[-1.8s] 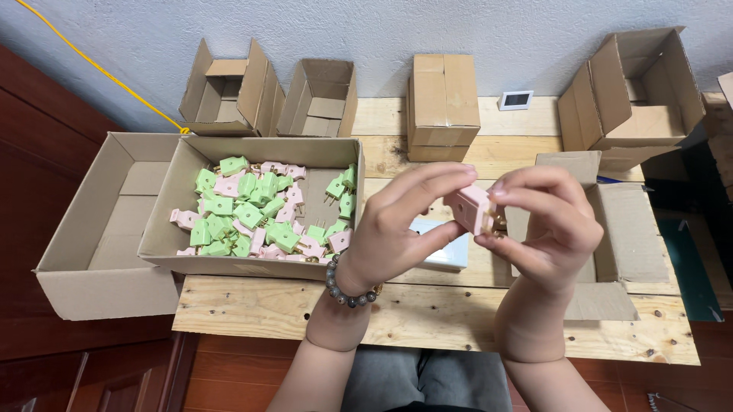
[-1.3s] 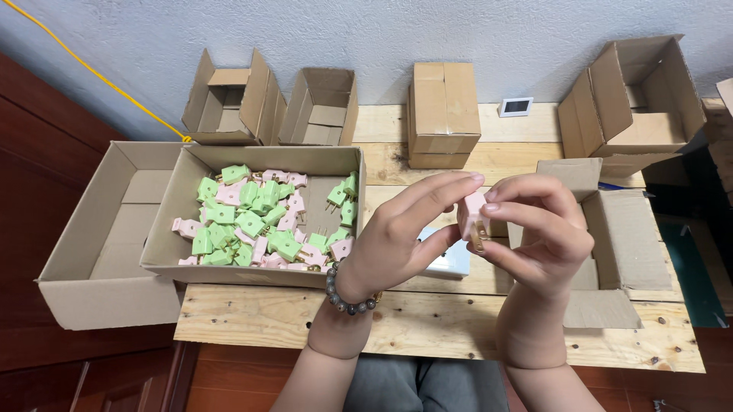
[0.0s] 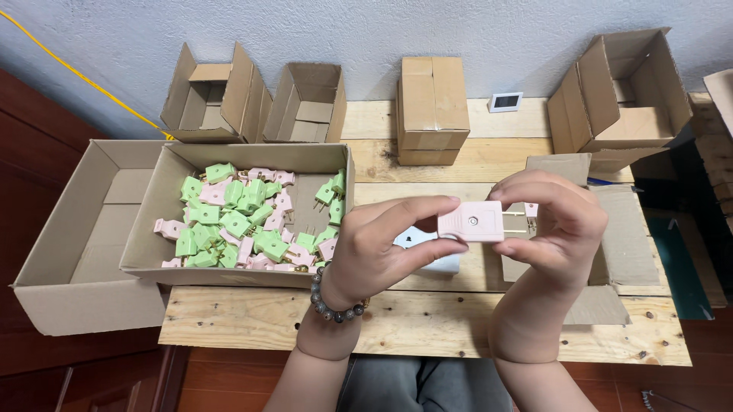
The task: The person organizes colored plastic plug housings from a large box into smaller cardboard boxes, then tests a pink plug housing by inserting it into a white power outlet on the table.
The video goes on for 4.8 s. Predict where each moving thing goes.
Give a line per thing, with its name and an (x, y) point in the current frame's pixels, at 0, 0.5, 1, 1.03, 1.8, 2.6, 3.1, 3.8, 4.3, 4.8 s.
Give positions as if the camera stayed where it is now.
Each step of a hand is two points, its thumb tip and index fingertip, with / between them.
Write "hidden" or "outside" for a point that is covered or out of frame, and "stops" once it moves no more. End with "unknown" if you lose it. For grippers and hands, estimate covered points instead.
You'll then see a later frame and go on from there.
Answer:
pink plug housing: (473, 221) (469, 215) (470, 220) (469, 221) (485, 227) (464, 223) (467, 232) (428, 280) hidden hidden
left hand: (457, 246)/(452, 205) (453, 224)/(452, 195) (447, 219)/(451, 193) (446, 219)/(453, 193) (461, 254)/(453, 210) (461, 247)/(458, 199) (470, 255)/(465, 209) (424, 299)/(427, 270) (434, 239)/(431, 229) (442, 230)/(446, 232)
right hand: (491, 242)/(502, 198) (482, 240)/(503, 202) (480, 242)/(502, 206) (477, 245)/(500, 209) (498, 260)/(512, 201) (477, 239)/(493, 195) (476, 239)/(478, 196) (433, 289)/(437, 260) (423, 268)/(441, 220) (423, 270)/(441, 228)

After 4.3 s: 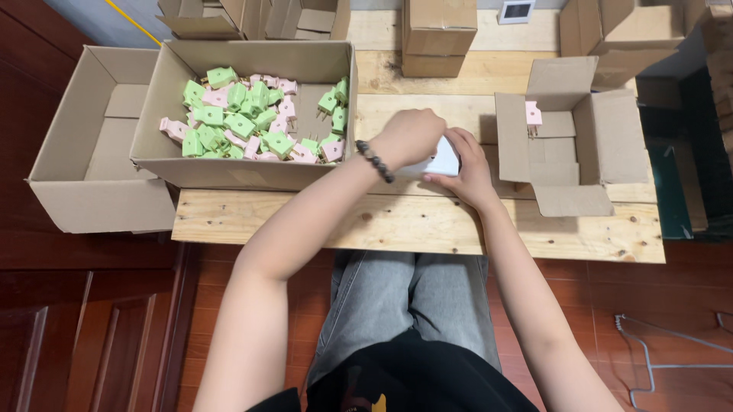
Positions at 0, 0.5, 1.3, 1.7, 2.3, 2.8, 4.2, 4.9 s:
pink plug housing: hidden hidden (453, 119) (423, 138) hidden hidden (421, 203) (590, 100)
left hand: (433, 149)/(431, 139) (441, 143)/(445, 146) (466, 134)/(449, 111) (419, 130)/(423, 136) (407, 137)/(414, 137) (413, 136)/(423, 143) (421, 217)/(417, 182) (406, 221)/(410, 200)
right hand: (421, 176)/(442, 127) (420, 179)/(440, 139) (427, 166)/(440, 139) (429, 168)/(441, 133) (428, 168)/(441, 133) (428, 166)/(441, 130) (442, 196)/(442, 176) (588, 109)/(589, 109)

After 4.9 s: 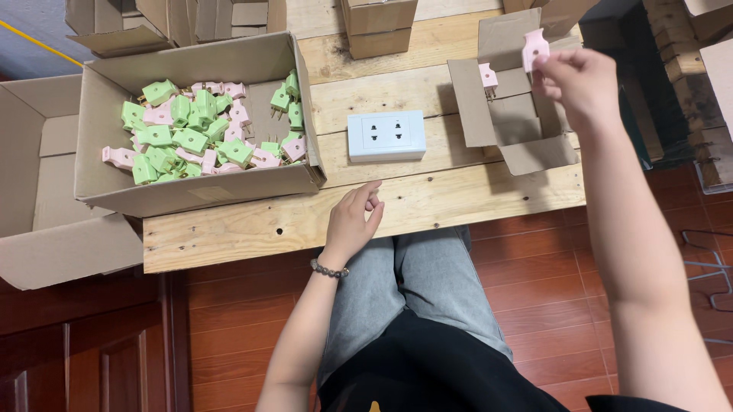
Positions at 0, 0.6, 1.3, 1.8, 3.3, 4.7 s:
pink plug housing: (535, 51) (499, 75) (487, 81) stops
pink plug housing: hidden hidden hidden hidden (152, 13) (413, 59)
left hand: (380, 205)/(380, 184) (378, 202)/(382, 197) (374, 203)/(376, 197) (282, 128)/(282, 133) outside (384, 72)/(381, 29)
right hand: (535, 61)/(536, 61) (508, 81)/(504, 91) (432, 151)/(438, 164) (384, 202)/(380, 196) (401, 206)/(394, 204) (428, 87)/(438, 30)

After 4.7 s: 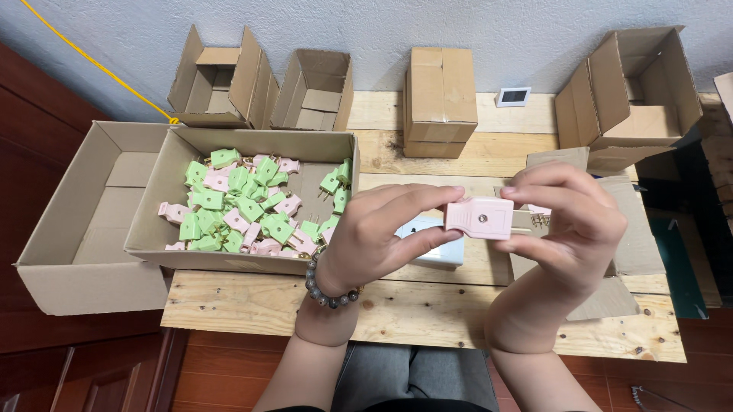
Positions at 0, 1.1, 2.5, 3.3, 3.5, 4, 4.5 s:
pink plug housing: (481, 217) (484, 219) (493, 221) (485, 209) (482, 210) (485, 211) (486, 201)
left hand: (452, 229)/(457, 196) (461, 244)/(460, 200) (470, 233)/(470, 192) (472, 237)/(466, 187) (470, 222)/(471, 193) (477, 220)/(489, 183) (472, 216)/(477, 182)
right hand: (490, 238)/(509, 191) (497, 243)/(515, 200) (509, 247)/(529, 197) (506, 229)/(520, 181) (503, 224)/(508, 177) (501, 248)/(508, 183) (494, 226)/(512, 187)

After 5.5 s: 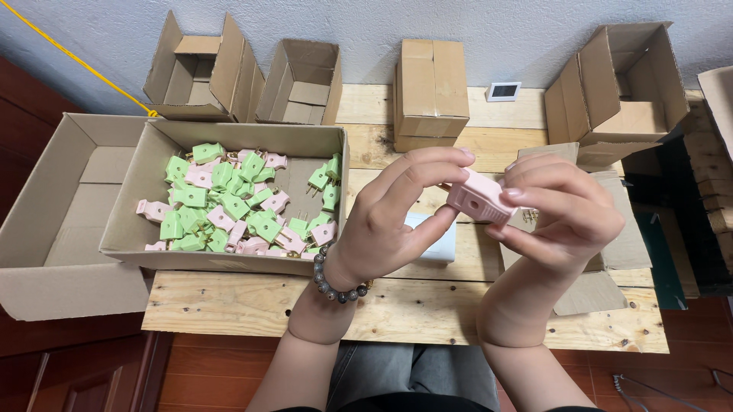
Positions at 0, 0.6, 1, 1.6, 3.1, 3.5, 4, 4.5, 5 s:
pink plug housing: (480, 199) (482, 204) (477, 200) (472, 203) (441, 191) (420, 189) (417, 197) (414, 204) (411, 211)
left hand: (455, 198)/(463, 177) (462, 207)/(467, 176) (450, 195)/(466, 172) (455, 199)/(469, 171) (461, 235)/(455, 170) (437, 200)/(426, 181) (435, 224)/(435, 217) (417, 220)/(435, 217) (412, 206)/(418, 211)
right hand: (486, 223)/(510, 196) (504, 231)/(519, 187) (492, 233)/(509, 194) (474, 238)/(494, 205) (482, 226)/(466, 187) (419, 244)/(437, 196) (414, 247)/(428, 205) stops

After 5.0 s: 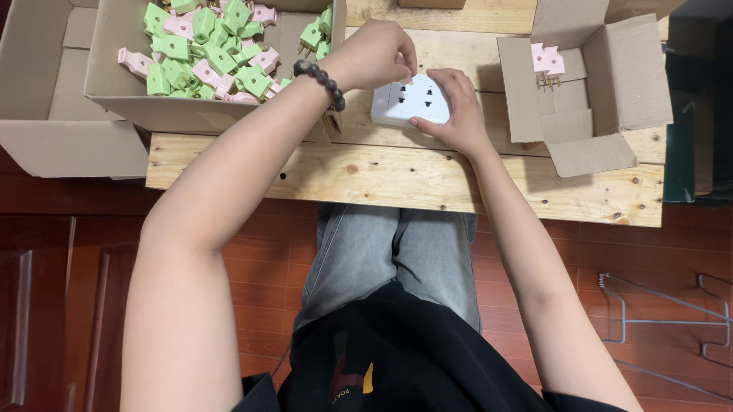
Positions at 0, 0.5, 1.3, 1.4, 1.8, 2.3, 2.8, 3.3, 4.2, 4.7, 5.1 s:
pink plug housing: (407, 78) (410, 73) (416, 67) (417, 65) (420, 66) (425, 66) (430, 66) (416, 156) (564, 56) (551, 57) (551, 57)
left hand: (408, 72)/(414, 78) (406, 75)/(412, 87) (400, 94)/(416, 69) (409, 79)/(418, 55) (435, 86)/(440, 95) (432, 89)/(442, 89) (444, 92)/(434, 73) (417, 173)/(410, 126) (393, 181)/(397, 173) (391, 179)/(394, 172) (310, 40)/(316, 30)
right hand: (412, 120)/(426, 75) (412, 119)/(427, 75) (412, 120)/(428, 75) (413, 119)/(427, 74) (414, 117)/(427, 82) (418, 120)/(431, 77) (415, 122)/(425, 91) (417, 169)/(422, 145) (567, 62)/(569, 66) (501, 78)/(506, 61) (382, 180)/(379, 177)

